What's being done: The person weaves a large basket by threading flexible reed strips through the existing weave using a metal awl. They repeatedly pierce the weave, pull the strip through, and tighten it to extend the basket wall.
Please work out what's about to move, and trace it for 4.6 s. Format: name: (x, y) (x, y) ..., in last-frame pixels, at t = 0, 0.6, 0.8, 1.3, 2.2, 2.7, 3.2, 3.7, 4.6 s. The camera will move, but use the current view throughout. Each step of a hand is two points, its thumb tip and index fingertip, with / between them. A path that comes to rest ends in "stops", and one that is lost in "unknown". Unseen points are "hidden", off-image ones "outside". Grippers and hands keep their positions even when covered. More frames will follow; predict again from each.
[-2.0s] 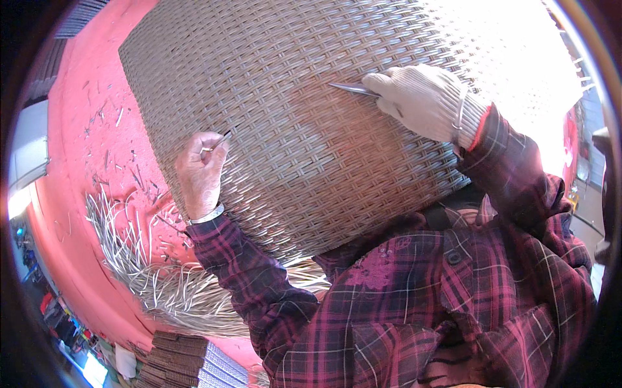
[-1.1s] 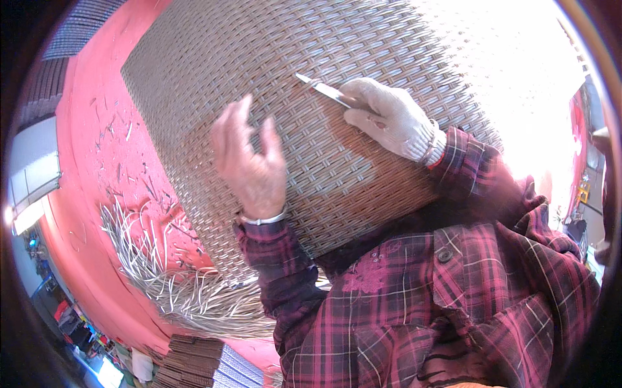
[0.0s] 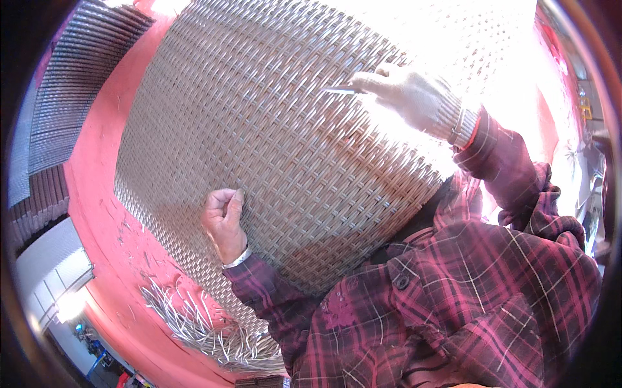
metal awl with orange cord: (348, 90) (360, 81) (361, 77) (350, 82) (334, 92) (406, 54) (425, 28) (419, 31) (407, 28)
flexible tan reed strip: (240, 194) (242, 194) (243, 195) (242, 196) (313, 88) (321, 89) (318, 92) stops
left hand: (238, 193)/(235, 195) (233, 192)/(233, 195) (232, 194)/(233, 197) (231, 195)/(233, 200) (312, 101)/(286, 73) (320, 98)/(313, 74) (309, 93)/(308, 88) (307, 95)/(306, 90) (301, 93)/(301, 84)
right hand: (373, 95)/(362, 89) (383, 83)/(359, 71) (388, 78)/(367, 70) (377, 86)/(359, 76) (355, 106)/(349, 94) (430, 69)/(421, 60) (440, 39)/(432, 27) (442, 43)/(447, 46) (419, 39)/(413, 24)

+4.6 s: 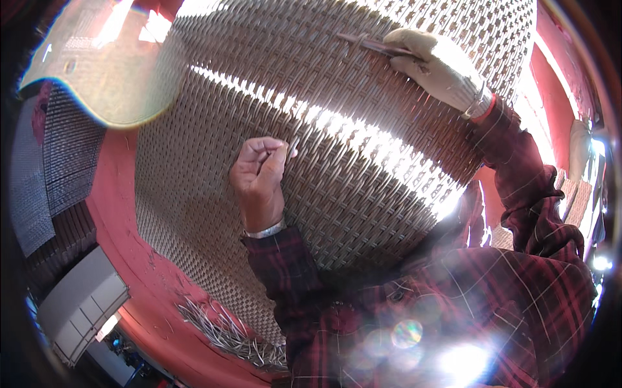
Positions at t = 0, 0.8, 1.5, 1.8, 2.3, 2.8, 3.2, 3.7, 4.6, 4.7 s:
metal awl with orange cord: (379, 47) (379, 47) (386, 59) (398, 46) (392, 47) (404, 39) (415, 34) (416, 31) (304, 48) (298, 52)
flexible tan reed strip: (293, 148) hidden hidden hidden hidden (356, 45) (348, 50) (342, 58) (330, 94) (330, 92)
left hand: (279, 150)/(277, 142) (275, 135)/(274, 131) (336, 54)/(329, 37) (340, 51)/(340, 41) (355, 47)/(354, 49) (343, 48)/(352, 47) (328, 67)/(342, 65) (327, 81)/(330, 67) (325, 115)/(322, 96) (330, 116)/(322, 94)
right hand: (394, 58)/(385, 40) (393, 61)/(385, 48) (408, 61)/(410, 68) (410, 64)/(418, 58) (409, 66)/(416, 58) (418, 59)/(424, 47) (426, 54)/(431, 41) (417, 44)/(421, 30) (323, 46)/(341, 57) (318, 54)/(333, 66)

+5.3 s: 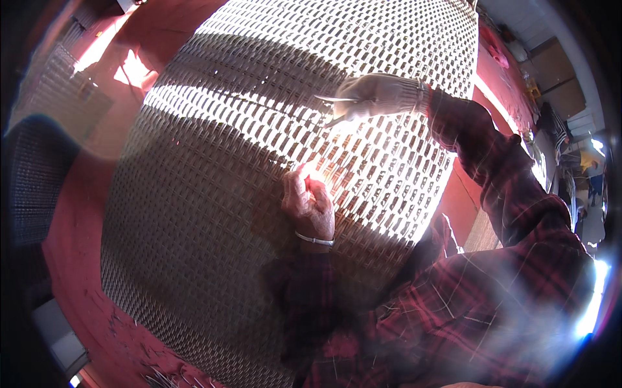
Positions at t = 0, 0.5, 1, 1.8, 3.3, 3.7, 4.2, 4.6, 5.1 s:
metal awl with orange cord: (338, 99) (285, 147) (313, 117) (277, 191) (256, 270) (326, 111) (282, 141) (242, 386) (318, 110)
flexible tan reed strip: (332, 123) (314, 149) (316, 133) (311, 181) (312, 156) (237, 174) (202, 120) (264, 234) (246, 239)
left hand: (307, 176)/(309, 166) (319, 174)/(315, 160) (308, 177)/(308, 164) (328, 176)/(311, 171) (319, 154)/(318, 147) (293, 147)/(309, 154) (322, 151)/(314, 144) (306, 146)/(313, 145) (280, 172)/(294, 167)
right hand: (343, 120)/(343, 124) (305, 131)/(318, 141) (333, 130)/(340, 133) (296, 169)/(302, 171) (286, 246)/(278, 236) (323, 118)/(318, 116) (294, 148)/(293, 150) (254, 361)/(242, 354) (319, 117)/(315, 111)

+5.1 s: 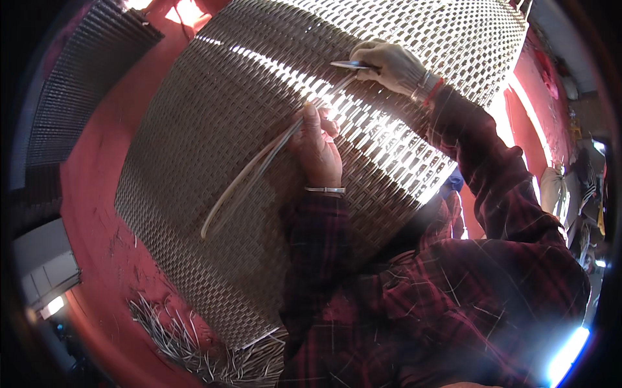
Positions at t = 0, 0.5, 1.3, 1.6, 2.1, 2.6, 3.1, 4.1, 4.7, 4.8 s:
metal awl with orange cord: (356, 65) (344, 102) (317, 187) (277, 212) (265, 240) (228, 245) (245, 259) (283, 231) (289, 218) (290, 215)
flexible tan reed strip: (260, 165) (77, 97) hidden hidden hidden hidden hidden (358, 42) hidden hidden
large woven wicker panel: (309, 131) (309, 131) (278, 184) (244, 214) (282, 145) stops
left hand: (307, 106)/(321, 106) (321, 162)/(323, 153) (219, 336)/(220, 330) (231, 338)/(235, 332) (241, 328)/(230, 326) (234, 245)/(239, 227) (224, 258)/(234, 244) (276, 219)/(284, 215) (282, 185)/(290, 185) (282, 181)/(290, 184)

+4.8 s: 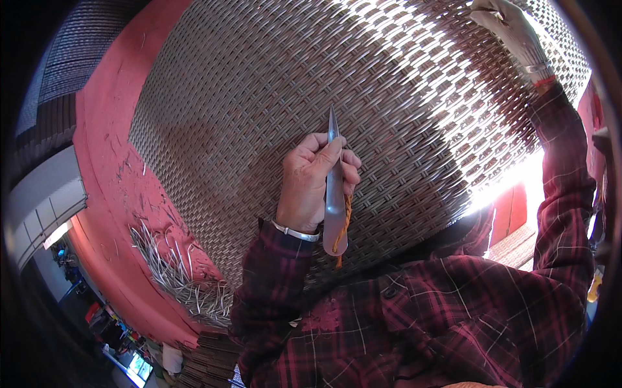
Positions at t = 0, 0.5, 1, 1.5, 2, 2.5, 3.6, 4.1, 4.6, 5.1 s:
metal awl with orange cord: (334, 180) (340, 168) (342, 165) (341, 167) (346, 165) (320, 171) (348, 176) (360, 168) (366, 162) (347, 168)
flexible tan reed strip: hidden hidden (452, 11) (388, 43) (318, 93) (309, 95) hidden hidden hidden (339, 81)
left hand: (335, 137)/(342, 143) (338, 126)/(343, 132) (340, 119)/(347, 120) (335, 117)/(344, 118) (330, 122)/(340, 116) (299, 136)/(320, 125) (346, 145)/(355, 141) (363, 127)/(372, 128) (360, 113)/(371, 115) (325, 126)/(340, 118)
right hand: outside outside (460, 15)/(459, 8) outside (457, 15)/outside (464, 15)/(462, 3) outside outside outside outside

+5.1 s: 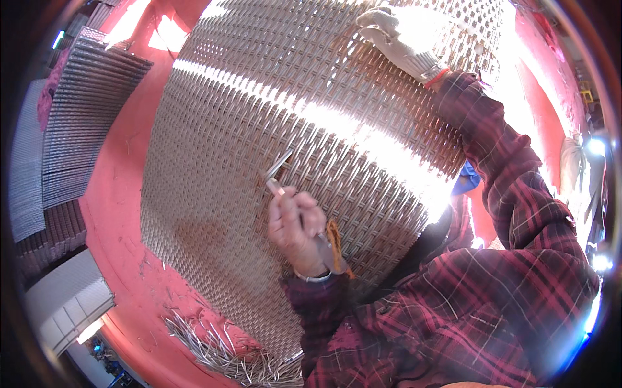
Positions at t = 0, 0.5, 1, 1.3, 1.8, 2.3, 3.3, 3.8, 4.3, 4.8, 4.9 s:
metal awl with orange cord: (309, 228) (299, 222) (328, 231) (291, 207) (270, 267) (254, 318) (278, 335) (297, 326) (318, 307) (295, 295) (283, 286)
flexible tan reed strip: (280, 163) (277, 170) (266, 185) (259, 198) (280, 172) (204, 244) (251, 356) (292, 194) hidden hidden hidden
left hand: (281, 203)/(290, 192) (292, 215)/(296, 206) (282, 205)/(281, 187) (277, 197)/(288, 190) (256, 225)/(253, 203) (211, 319)/(212, 306) (249, 316)/(237, 312) (291, 313)/(275, 295) (314, 299)/(313, 290) (285, 285)/(291, 274) (270, 273)/(280, 264)
right hand: (353, 27)/(354, 19) (293, 161)/(284, 154) (261, 219)/(267, 204) (276, 194)/(260, 182) (253, 290)/(225, 266) (267, 218)/(266, 200) (268, 336)/(249, 314) (388, 36)/(371, 30) outside (291, 154)/(285, 139) (296, 152)/(293, 136)

